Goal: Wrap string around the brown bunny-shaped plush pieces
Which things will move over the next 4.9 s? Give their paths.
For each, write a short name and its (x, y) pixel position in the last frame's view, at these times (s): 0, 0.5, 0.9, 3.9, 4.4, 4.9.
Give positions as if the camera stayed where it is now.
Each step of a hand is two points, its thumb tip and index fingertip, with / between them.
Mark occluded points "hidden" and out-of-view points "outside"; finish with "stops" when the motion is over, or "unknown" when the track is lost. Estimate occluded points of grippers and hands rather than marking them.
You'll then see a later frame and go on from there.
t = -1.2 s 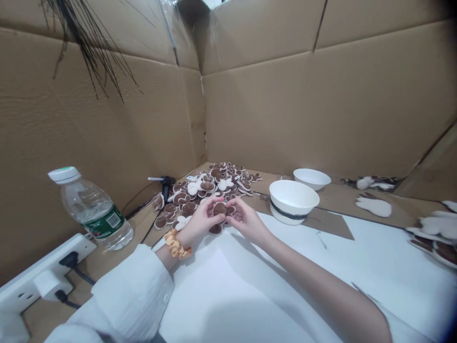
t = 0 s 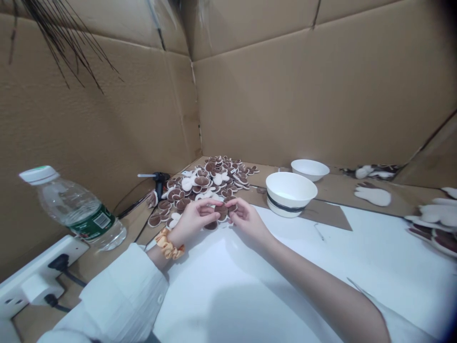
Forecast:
brown bunny-shaped plush piece: hidden hidden hidden (454, 317) (301, 240) (307, 256)
left hand: (221, 215)/(222, 205) (220, 210)/(220, 208) (222, 215)/(225, 201) (316, 275)/(317, 269) (302, 246)/(291, 231) (307, 256)/(302, 236)
right hand: (231, 214)/(227, 208) (227, 216)/(229, 210) (229, 213)/(231, 207) outside/(449, 279) (312, 261)/(312, 244) (319, 248)/(310, 243)

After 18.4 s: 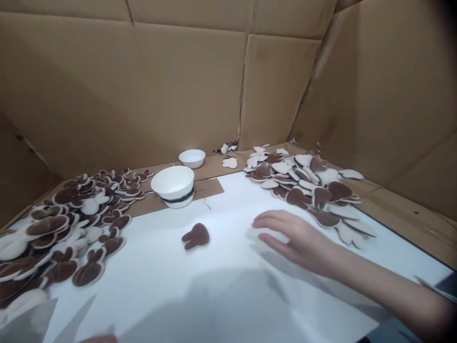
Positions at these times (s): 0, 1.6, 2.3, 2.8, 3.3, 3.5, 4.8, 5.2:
right hand: (264, 235)/(254, 228) (204, 246)/(196, 248) (204, 244)/(192, 247) (206, 234)/(198, 236) (202, 238)/(193, 243) (200, 237)/(195, 243) (205, 236)/(202, 244) (214, 231)/(211, 239)

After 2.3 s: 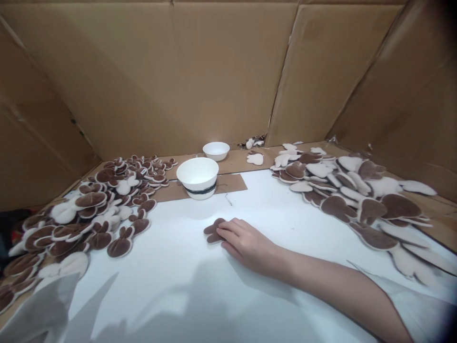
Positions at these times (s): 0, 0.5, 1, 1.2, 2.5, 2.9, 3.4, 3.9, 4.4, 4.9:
brown bunny-shaped plush piece: (216, 230) (217, 232) (215, 232) (214, 234) (221, 233) (222, 231) (224, 229) (228, 229) stops
right hand: (226, 241)/(213, 241) (229, 230)/(221, 231) (223, 233)/(214, 237) (222, 232)/(215, 237) (226, 232)/(223, 240) (236, 229)/(232, 236) (235, 229)/(235, 235) (235, 231)/(235, 233) (235, 225)/(237, 230) (230, 228)/(227, 222)

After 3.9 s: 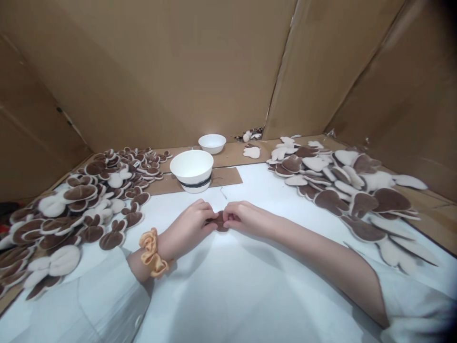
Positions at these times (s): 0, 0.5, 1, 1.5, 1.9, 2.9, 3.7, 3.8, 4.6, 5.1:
right hand: (228, 224)/(228, 226) (228, 218)/(230, 223) (223, 221)/(220, 215) (224, 216)/(223, 220) (225, 215)/(223, 222) (225, 216)/(222, 219) (227, 217)/(223, 217) stops

